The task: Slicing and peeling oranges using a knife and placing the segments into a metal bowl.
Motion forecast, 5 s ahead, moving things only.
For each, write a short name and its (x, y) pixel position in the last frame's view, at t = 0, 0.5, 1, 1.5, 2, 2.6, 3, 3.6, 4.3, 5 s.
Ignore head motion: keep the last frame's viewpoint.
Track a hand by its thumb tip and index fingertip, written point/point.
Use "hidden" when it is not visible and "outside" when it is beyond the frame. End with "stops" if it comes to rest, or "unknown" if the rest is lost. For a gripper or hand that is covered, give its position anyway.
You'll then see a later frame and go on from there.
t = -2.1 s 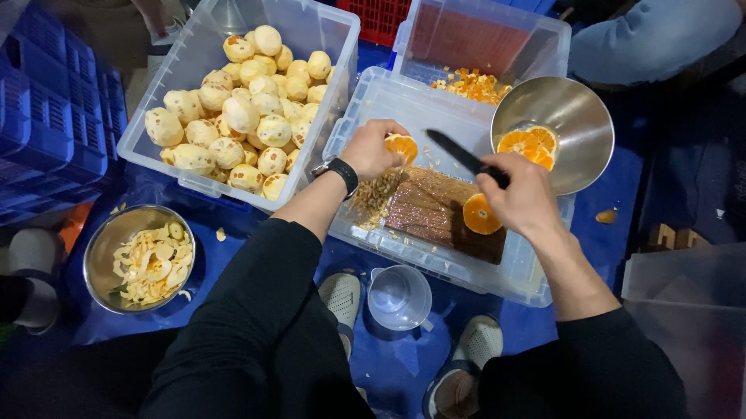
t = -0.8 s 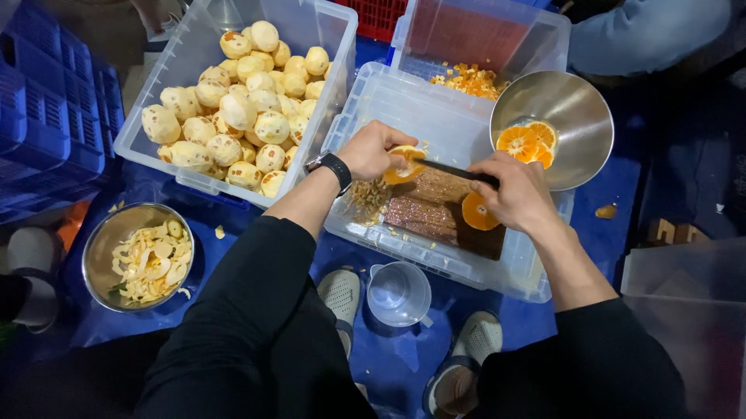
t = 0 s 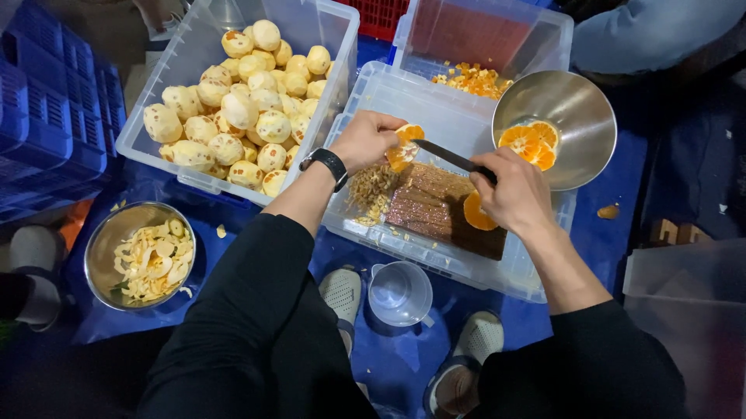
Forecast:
black-handled knife: (459, 162) (456, 167) (461, 170) (446, 205) (456, 186) (457, 197) (465, 188) (461, 169) (461, 172) (456, 165)
peeled orange slice: (404, 147) (407, 152) (399, 138) (399, 133) (402, 142) (403, 128) (404, 125) (405, 106) stops
left hand: (395, 138)/(406, 124) (402, 142)/(414, 131) (391, 125)/(397, 118) (410, 134)/(398, 115) (402, 140)/(392, 127) (407, 121)/(401, 114) (416, 126)/(396, 113) (418, 112)/(396, 88) (421, 111)/(398, 87) (417, 108)/(392, 91)
right hand: (475, 175)/(469, 165) (476, 179)/(468, 168) (478, 184)/(472, 174) (444, 203)/(438, 209) (452, 184)/(446, 187) (453, 196)/(448, 203) (458, 182)/(453, 186) (468, 176)/(467, 177) (459, 175)/(455, 183) (462, 174)/(461, 175)

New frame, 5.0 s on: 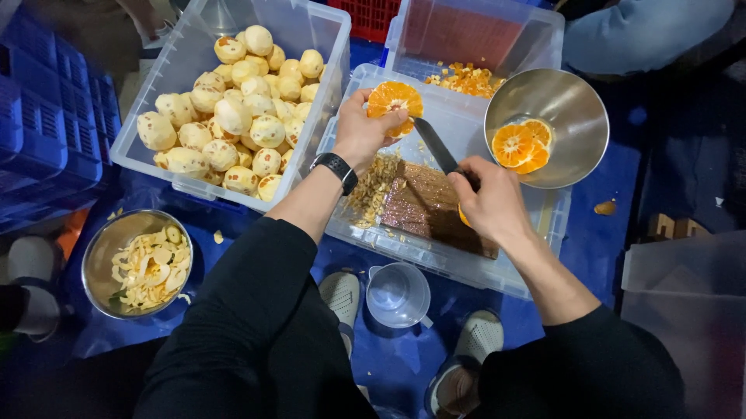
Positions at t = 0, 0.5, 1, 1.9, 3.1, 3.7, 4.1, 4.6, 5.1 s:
black-handled knife: (449, 165) (446, 176) (451, 164) (461, 179) (472, 196) (468, 198) (464, 195) (459, 186) (451, 182)
peeled orange slice: (395, 107) (397, 107) (396, 114) (410, 134) (409, 136) (417, 144) (411, 135) (394, 138) (400, 136)
left hand: (408, 110)/(384, 93) (408, 111)/(387, 95) (410, 113)/(387, 97) (412, 134)/(404, 112) (419, 139)/(405, 114) (421, 150)/(413, 121) (420, 136)/(402, 112) (398, 132)/(383, 118) (409, 130)/(392, 114)
right hand: (455, 174)/(454, 175) (444, 172)/(438, 180) (457, 173)/(455, 173) (469, 189)/(472, 186) (477, 191)/(461, 198) (471, 198)/(467, 216) (463, 193)/(455, 196) (460, 185)/(453, 190) (455, 188)/(452, 193)

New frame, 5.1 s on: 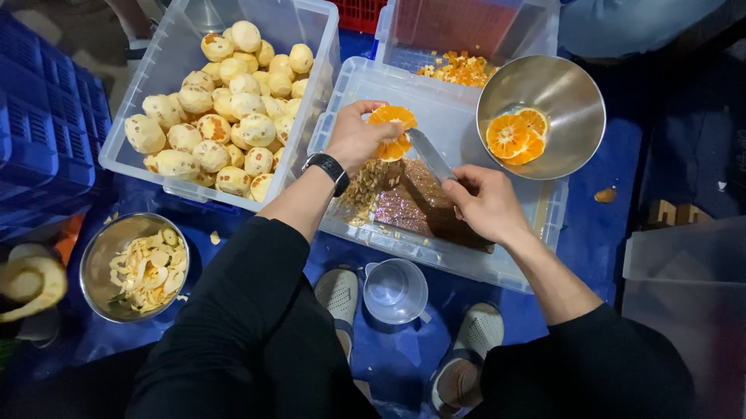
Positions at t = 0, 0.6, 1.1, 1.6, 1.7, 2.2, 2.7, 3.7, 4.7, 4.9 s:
black-handled knife: (444, 176) (445, 167) (446, 175) (445, 169) (445, 175) (448, 166) (445, 174) (442, 179) (472, 163) (469, 164)
peeled orange slice: (392, 130) (390, 126) (387, 125) (395, 124) (395, 125) (397, 124) (395, 122) (399, 124) (441, 132) (432, 143)
left hand: (400, 124)/(383, 108) (399, 113)/(380, 105) (396, 118)/(373, 102) (403, 125)/(384, 100) (404, 124)/(385, 99) (404, 126)/(389, 100) (404, 123)/(387, 97) (410, 115)/(389, 97) (433, 125)/(413, 110) (435, 138)/(414, 110)
right hand: (449, 182)/(446, 187) (448, 177)/(443, 184) (451, 180)/(448, 174) (458, 181)/(452, 170) (454, 187)/(449, 177) (465, 179)/(458, 167) (455, 190)/(451, 177) (440, 189)/(448, 190) (464, 165)/(462, 170) (465, 169)/(462, 172)

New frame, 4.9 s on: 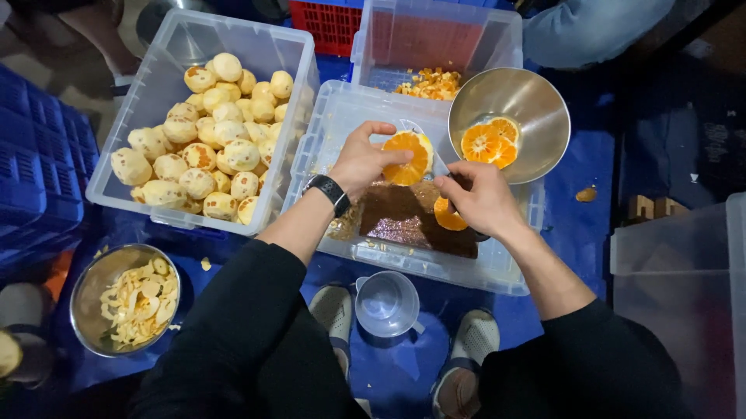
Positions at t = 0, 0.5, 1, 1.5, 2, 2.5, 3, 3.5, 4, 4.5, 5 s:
black-handled knife: (443, 175) (476, 143) (483, 148) (459, 145) (455, 141) (464, 151) (453, 146) (460, 149) (465, 149) (466, 153) (455, 151)
peeled orange slice: (407, 157) (406, 138) (403, 149) (387, 144) (401, 131) (398, 132) (404, 136) (405, 137) (408, 141) (410, 149) (408, 137)
left hand: (409, 152)/(388, 128) (418, 142)/(398, 109) (413, 149)/(390, 124) (391, 142)/(385, 130) (406, 131)/(393, 117) (401, 131)/(391, 116) (410, 131)/(395, 116) (406, 133)/(394, 109) (406, 139)/(396, 111) (407, 143)/(397, 119) (412, 135)/(399, 114)
right hand: (439, 180)/(437, 183) (486, 164)/(482, 156) (500, 164)/(488, 157) (471, 152)/(477, 168) (467, 154)/(463, 156) (477, 161)/(474, 168) (464, 160)/(461, 162) (472, 157)/(471, 156) (480, 155)/(474, 159) (481, 156)/(477, 160) (470, 161)/(467, 162)

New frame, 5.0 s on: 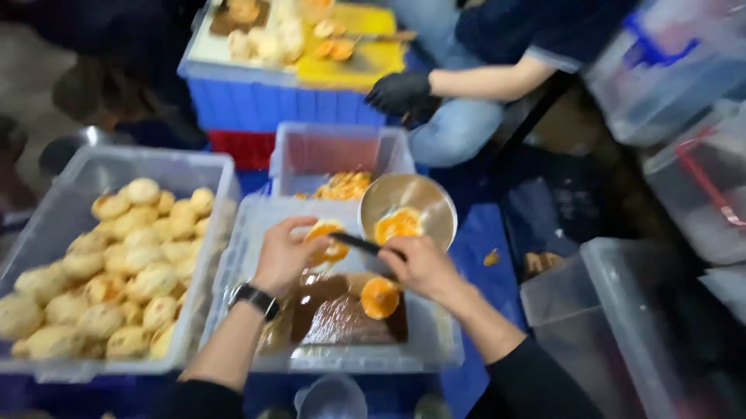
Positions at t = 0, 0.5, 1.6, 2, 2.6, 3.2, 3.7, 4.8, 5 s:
black-handled knife: (368, 247) (358, 257) (361, 281) (370, 278) (383, 267) (392, 266) (404, 276) (439, 260) (458, 255)
peeled orange slice: (326, 241) (303, 230) (303, 239) (301, 239) (314, 231) (294, 174) (271, 92) (333, 214) (365, 215)
left hand: (329, 239)/(316, 222) (301, 230)/(291, 218) (304, 230)/(296, 229) (291, 227)/(286, 229) (333, 238)/(312, 222) (288, 169)/(300, 156) (276, 116)/(290, 89) (331, 196)/(338, 194) (368, 206)/(376, 196)
right hand: (382, 254)/(381, 254) (367, 262)/(367, 261) (353, 278)/(351, 291) (364, 274)/(362, 285) (380, 272)/(381, 270) (390, 275)/(395, 284) (406, 284)/(406, 295) (445, 271)/(439, 267) (458, 263)/(456, 259)

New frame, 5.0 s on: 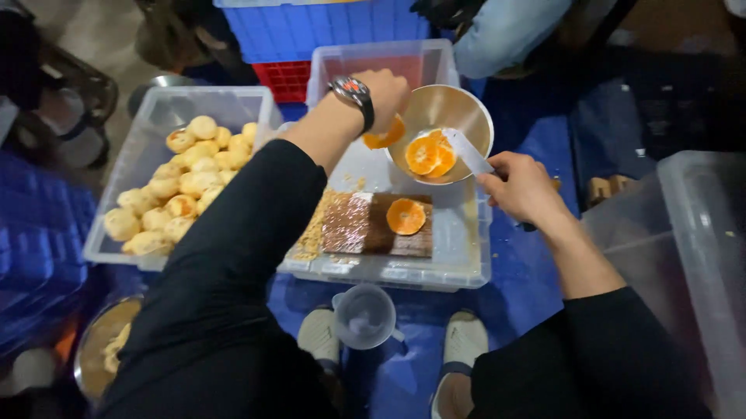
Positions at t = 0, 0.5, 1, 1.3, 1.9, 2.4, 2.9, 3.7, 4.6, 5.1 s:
black-handled knife: (481, 168) (488, 168) (474, 176) (475, 175) (482, 169) (449, 167) (408, 183) (340, 228) (411, 238) (383, 249)
peeled orange slice: (384, 129) (426, 161) stops
peeled orange half: (406, 216) (406, 216) (406, 216) (406, 222) (406, 136) stops
whole peeled orange: hidden hidden hidden hidden hidden hidden hidden (243, 172) (345, 211) (359, 225)
left hand: (384, 118)/(395, 109) (403, 115)/(409, 99) (358, 198)/(358, 182) (402, 238)/(403, 200) (370, 149)/(368, 131) (207, 181)/(202, 177) (237, 194)/(199, 190) (257, 163)/(230, 166) (353, 209)/(335, 199) (363, 220)/(349, 208)
right hand: (480, 176)/(481, 173) (484, 180)/(488, 169) (469, 188)/(472, 174) (470, 187)/(475, 171) (474, 181)/(480, 168) (450, 177)/(450, 174) (412, 196)/(416, 183) (343, 252)/(346, 238) (409, 256)/(418, 245) (380, 262)/(382, 256)

